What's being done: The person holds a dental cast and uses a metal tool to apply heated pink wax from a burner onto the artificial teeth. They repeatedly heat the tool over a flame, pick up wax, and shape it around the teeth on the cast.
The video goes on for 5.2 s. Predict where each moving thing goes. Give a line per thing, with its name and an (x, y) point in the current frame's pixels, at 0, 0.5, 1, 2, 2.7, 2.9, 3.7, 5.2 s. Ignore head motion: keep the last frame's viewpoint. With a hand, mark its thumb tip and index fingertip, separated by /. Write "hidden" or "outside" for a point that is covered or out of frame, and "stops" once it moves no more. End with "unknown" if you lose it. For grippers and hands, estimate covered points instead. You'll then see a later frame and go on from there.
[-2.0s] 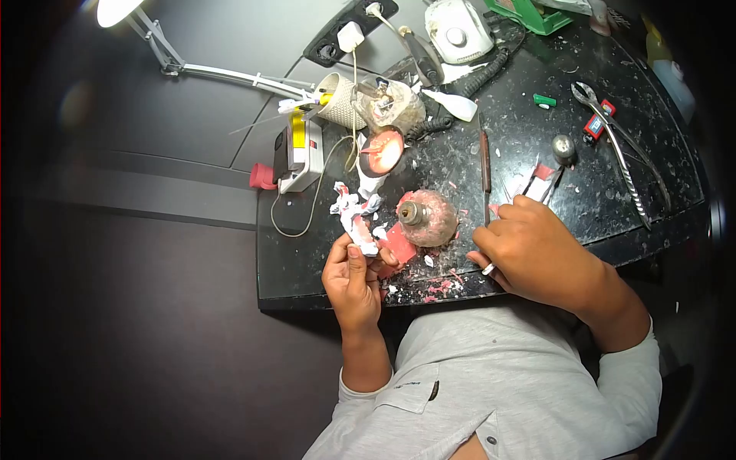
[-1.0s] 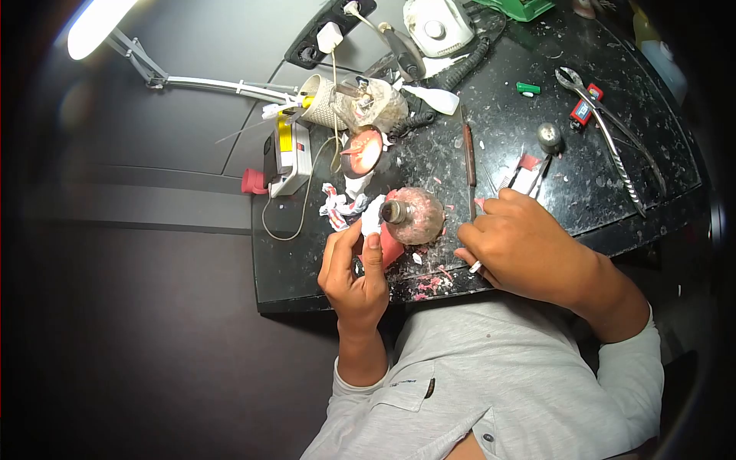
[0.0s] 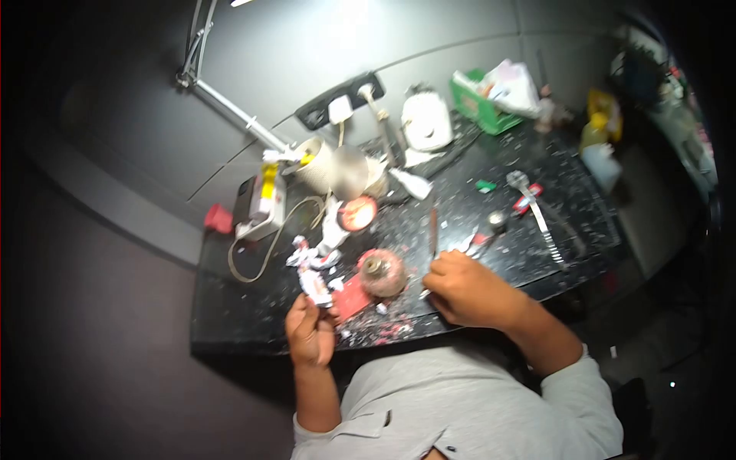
white dental cast with pink wax: (315, 287) (278, 286) (286, 270) (303, 287) (302, 287) (303, 289) (348, 309) (353, 313)
metal wax spatula: (425, 293) (451, 248) (408, 178) (404, 216) (395, 226) (394, 226) (382, 260) (375, 286)
left hand: (308, 295)/(316, 285) (276, 291)/(265, 269) (290, 276)/(279, 255) (303, 293)/(293, 271) (303, 292)/(293, 271) (304, 298)/(290, 272) (348, 319)/(339, 287) (339, 321)/(355, 292)
right hand: (432, 294)/(436, 288) (451, 256)/(455, 246) (400, 201)/(401, 203) (407, 209)/(408, 200) (399, 215)/(401, 207) (397, 216)/(399, 207) (384, 253)/(385, 244) (380, 283)/(379, 268)

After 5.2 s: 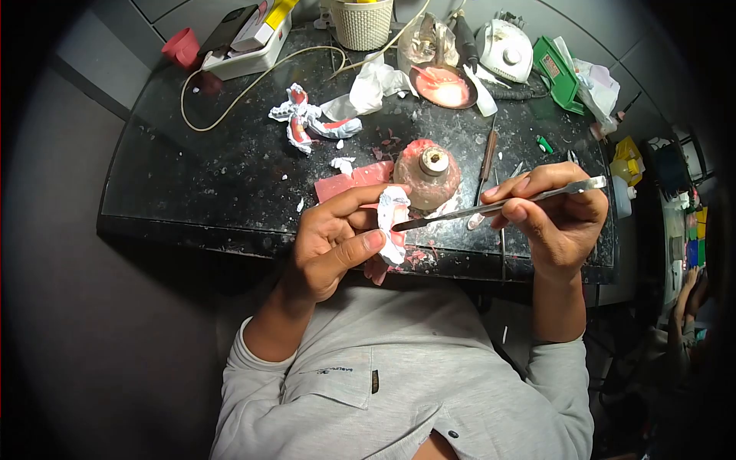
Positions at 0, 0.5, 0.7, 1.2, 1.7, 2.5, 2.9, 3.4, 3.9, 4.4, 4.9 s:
white dental cast with pink wax: (393, 223) (392, 224) (393, 225) (392, 225) (393, 230) (393, 243) (392, 231) (388, 217) stops
metal wax spatula: (498, 206) (497, 204) (496, 205) (494, 203) (496, 195) (488, 198) (534, 159) (544, 147) (553, 119) (537, 97) (539, 100)
left hand: (376, 232)/(394, 191) (377, 233)/(396, 189) (377, 233)/(396, 191) (374, 233)/(393, 190) (377, 234)/(398, 193) (375, 249)/(401, 208) (373, 240)/(398, 195) (374, 232)/(384, 173) (373, 232)/(379, 172) (372, 231)/(379, 172) (374, 221)/(373, 166)
right hand: (512, 206)/(520, 185) (507, 202)/(517, 183) (511, 199)/(519, 181) (507, 200)/(514, 184) (508, 185)/(515, 174) (500, 185)/(504, 176) (559, 149)/(560, 142) (555, 141)/(556, 134) (579, 112)/(564, 112) (546, 89)/(539, 87) (545, 91)/(538, 89)

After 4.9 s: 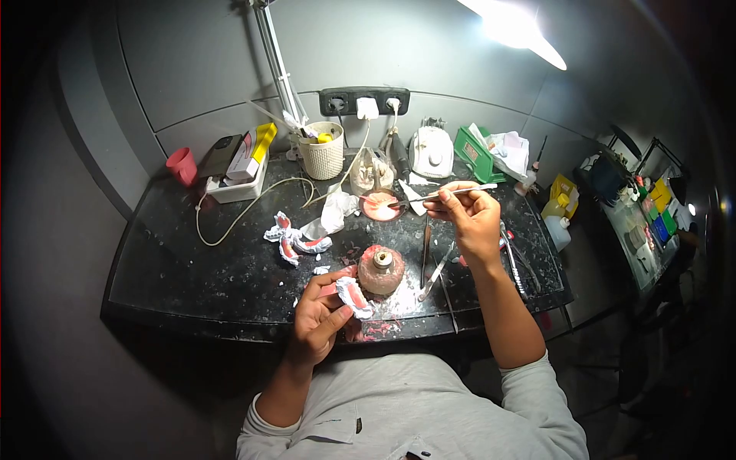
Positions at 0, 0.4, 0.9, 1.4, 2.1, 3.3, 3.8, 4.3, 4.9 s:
white dental cast with pink wax: (354, 297) (354, 296) (354, 297) (352, 297) (350, 290) (352, 293) (342, 294) (338, 295) (348, 294)
left hand: (347, 300)/(342, 268) (348, 310)/(349, 274) (348, 306)/(347, 272) (346, 305)/(344, 270) (343, 294)/(345, 261) (344, 299)/(347, 266) (330, 298)/(333, 263) (326, 297)/(329, 262) (341, 300)/(341, 267)

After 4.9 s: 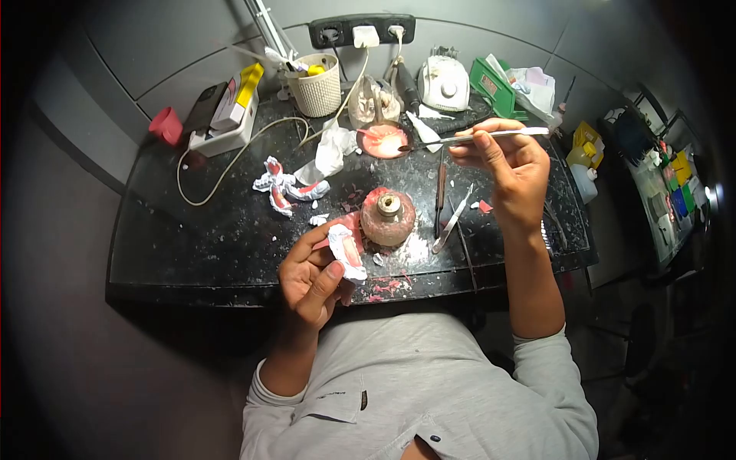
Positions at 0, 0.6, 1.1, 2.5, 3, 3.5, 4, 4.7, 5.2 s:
metal wax spatula: (473, 138) (455, 165) (452, 170) (414, 223) (414, 220) (416, 223) (418, 216) (421, 216) (472, 190)
left hand: (337, 260)/(337, 218) (339, 259)/(340, 218) (341, 258)/(340, 217) (348, 269)/(352, 223) stops
right hand: (480, 130)/(474, 128) (466, 154)/(461, 152) (462, 160)/(460, 156) (422, 231)/(428, 210) (420, 232)/(425, 210) (414, 236)/(419, 221) (414, 227)/(422, 212) (413, 227)/(424, 211) (494, 178)/(493, 173)

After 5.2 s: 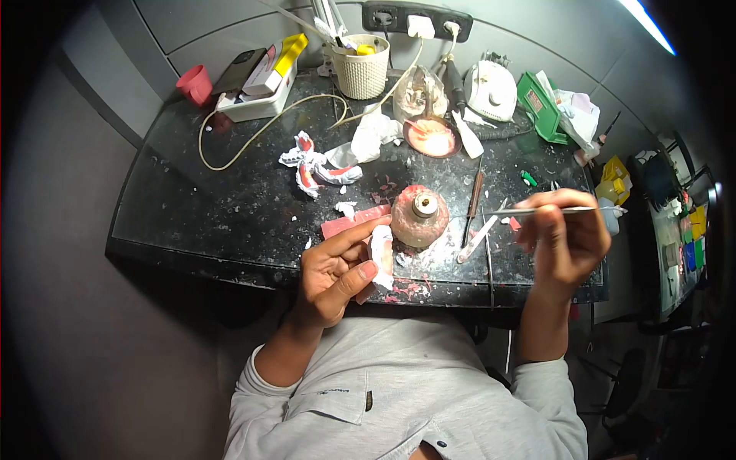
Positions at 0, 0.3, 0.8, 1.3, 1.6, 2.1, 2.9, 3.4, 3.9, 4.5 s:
white dental cast with pink wax: (383, 255) (381, 239) (363, 183) (362, 177) (340, 172) (319, 165) (353, 168) (338, 173) (329, 169) (348, 165)
metal wax spatula: (529, 212) (567, 210) (547, 236) (542, 240) (530, 230) (565, 221) (548, 208) (538, 202) (497, 213) (497, 213)
left hand: (372, 262)/(382, 216) (375, 250)/(380, 202) (364, 195)/(351, 171) (365, 187)/(352, 179) (335, 191)/(335, 165) (335, 204)/(331, 192) (343, 189)/(353, 175) (334, 194)/(345, 182) (334, 192)/(336, 163) (351, 183)/(347, 151)
right hand: (546, 202)/(545, 196) (581, 205)/(576, 201) (568, 233)/(568, 232) (562, 237)/(568, 237) (558, 232)/(563, 229) (557, 221)/(559, 214) (552, 211)/(548, 212) (530, 204)/(527, 225) outside (572, 393)/(555, 405)

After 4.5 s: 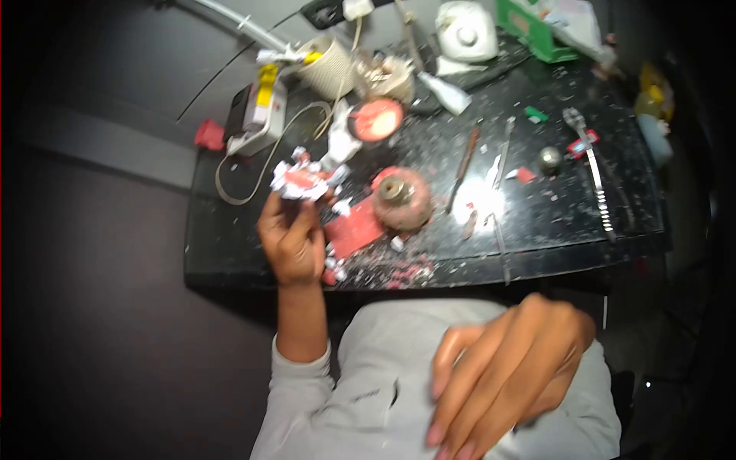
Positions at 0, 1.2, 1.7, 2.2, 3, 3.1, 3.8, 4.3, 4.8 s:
white dental cast with pink wax: (300, 181) (360, 189) (325, 202) (302, 223) (350, 288) (348, 281) (350, 175) (365, 190) (358, 180)
left hand: (304, 196)/(299, 167) (371, 189)/(362, 164) (336, 218)/(323, 182) (306, 245)/(310, 211) (353, 334)/(367, 274) (354, 321)/(364, 269) (359, 190)/(344, 160) (373, 194)/(357, 165) (361, 191)/(352, 162)
right hand: (510, 432)/(473, 440) (528, 318)/(529, 294) (525, 316)/(526, 294) (517, 309)/(519, 290) (511, 309)/(514, 288) stops

